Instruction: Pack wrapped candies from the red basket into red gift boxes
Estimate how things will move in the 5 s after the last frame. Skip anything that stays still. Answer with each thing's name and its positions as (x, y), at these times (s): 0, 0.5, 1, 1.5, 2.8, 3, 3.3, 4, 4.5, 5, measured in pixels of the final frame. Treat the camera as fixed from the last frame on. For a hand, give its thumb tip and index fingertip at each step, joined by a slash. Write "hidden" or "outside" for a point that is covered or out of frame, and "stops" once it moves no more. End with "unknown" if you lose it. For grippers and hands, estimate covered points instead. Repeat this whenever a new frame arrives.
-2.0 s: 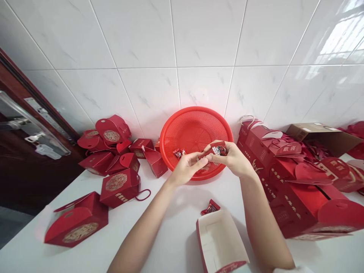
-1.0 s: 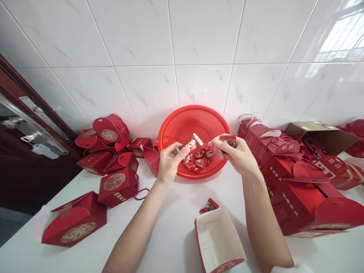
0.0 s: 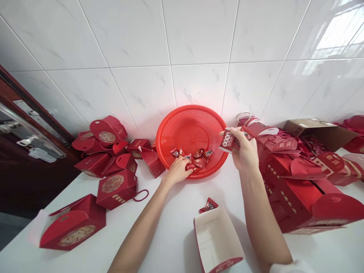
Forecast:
handful of red wrapped candies: (231, 140) (232, 141) (204, 153) (207, 149) (225, 148) (224, 148) (223, 149) (222, 150) (224, 145) (223, 142)
left hand: (191, 168)/(191, 164) (188, 155)/(188, 160) (186, 147)/(187, 149) (194, 155)/(195, 155) (202, 160)/(204, 169) (203, 161)/(205, 172) (208, 163)/(206, 173) (217, 167)/(214, 176) (209, 170)/(210, 170) (188, 173)/(185, 181)
right hand: (230, 127)/(233, 134) (221, 132)/(223, 133) (194, 165)/(194, 157) (196, 153)/(201, 149) (212, 139)/(215, 147) (210, 142)/(213, 148) (211, 140)/(214, 148) (209, 139)/(212, 147) (214, 136)/(216, 144) (213, 138)/(218, 142)

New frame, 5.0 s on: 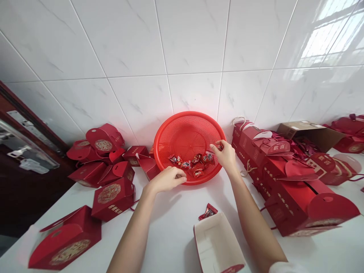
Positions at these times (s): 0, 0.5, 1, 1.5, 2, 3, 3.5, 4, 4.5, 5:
handful of red wrapped candies: (220, 146) (232, 144) (228, 143) (209, 152) (213, 152) (220, 152) (224, 152) (231, 153) (236, 160) (228, 181)
dark red wrapped candy: (209, 212) (209, 212) (209, 212) (209, 212) (209, 212) (216, 214) hidden hidden hidden hidden
left hand: (187, 179)/(184, 187) (180, 168)/(187, 162) (186, 162)/(186, 154) (198, 160)/(192, 147) (193, 159)/(188, 147) (212, 221)/(221, 214) (188, 174)/(194, 160) (179, 166)/(183, 163) (201, 176)/(203, 175) unknown
right hand: (210, 143)/(215, 147) (219, 134)/(222, 145) (213, 140)/(220, 147) (194, 154)/(201, 156) (200, 149)/(202, 149) (205, 148)/(207, 151) (213, 139)/(211, 146) (225, 134)/(219, 150) (227, 140)/(224, 159) (212, 189)/(219, 202)

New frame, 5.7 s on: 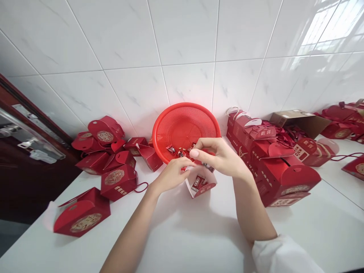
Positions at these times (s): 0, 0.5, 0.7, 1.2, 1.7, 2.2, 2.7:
small red gift box with white interior: (200, 182) (196, 180) (196, 180) (196, 185) (194, 188) (194, 186) (193, 190)
square red wrapped candy: hidden (216, 230) (220, 238) (199, 174) hidden hidden hidden
left hand: (191, 170)/(199, 170) (189, 168)/(195, 165) (188, 168)/(193, 164) (189, 174)/(195, 163) (187, 175)/(194, 163) (190, 175)/(192, 164) (196, 177)/(196, 157)
right hand: (188, 151)/(198, 160) (201, 173)/(205, 175) (223, 242)/(215, 220) (207, 182)/(193, 170) (202, 186)/(200, 181) (206, 179)/(203, 183) (203, 188)/(208, 192)

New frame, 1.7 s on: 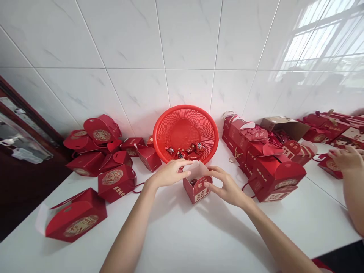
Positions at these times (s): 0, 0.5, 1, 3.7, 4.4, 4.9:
red gift box with gold emblem and rounded flaps: (76, 217) (76, 217) (76, 217) (76, 217) (75, 218) (92, 215)
left hand: (190, 172)/(195, 161) (193, 172)/(193, 163) (198, 174)/(197, 156) (107, 152)/(110, 149) (87, 181)/(80, 185) (98, 179)/(89, 173)
right hand: (204, 182)/(202, 178) (209, 175)/(205, 179) (206, 183)/(210, 188) unknown

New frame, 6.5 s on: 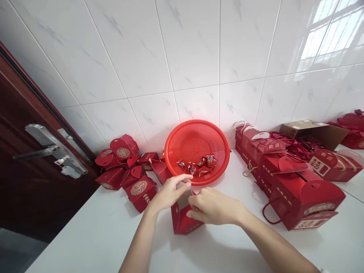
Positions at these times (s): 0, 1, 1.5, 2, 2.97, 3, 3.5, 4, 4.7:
red gift box with gold emblem and rounded flaps: (185, 214) (189, 222) (186, 218) (195, 219) (205, 219) stops
round red plastic basket: (197, 152) (197, 152) (197, 152) (197, 152) (197, 154) (196, 153) (200, 168) (201, 165) (201, 165)
left hand: (192, 185)/(194, 179) (179, 227)/(193, 190) (174, 225)/(184, 193) (183, 230)/(196, 200) (191, 185)/(192, 179) (190, 186)/(192, 180) (188, 184)/(190, 181) unknown
right hand: (191, 214)/(197, 215) (203, 197)/(190, 191) (189, 213)/(194, 203) unknown

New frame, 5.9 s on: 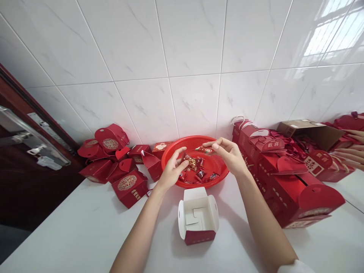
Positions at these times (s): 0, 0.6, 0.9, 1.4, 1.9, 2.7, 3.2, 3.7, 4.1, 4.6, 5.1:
bunch of red patterned candy packets: (206, 149) (203, 160) (214, 153) (222, 149) (227, 144) (212, 147) (220, 145) stops
left hand: (190, 160)/(187, 149) (198, 165)/(196, 153) (201, 173)/(204, 167) (166, 145)/(171, 150) (206, 165)/(206, 168) (206, 150)/(205, 148) (206, 176)/(206, 173) (205, 170)/(202, 176) (188, 159)/(191, 159) (197, 168)/(191, 172) (194, 171)/(201, 167)
right hand: (211, 145)/(214, 150) (204, 165)/(196, 153) (211, 158)/(207, 140) (220, 154)/(215, 136) (223, 148)/(223, 135) (212, 150)/(216, 145) (215, 145)/(220, 144) (217, 145)/(217, 145) stops

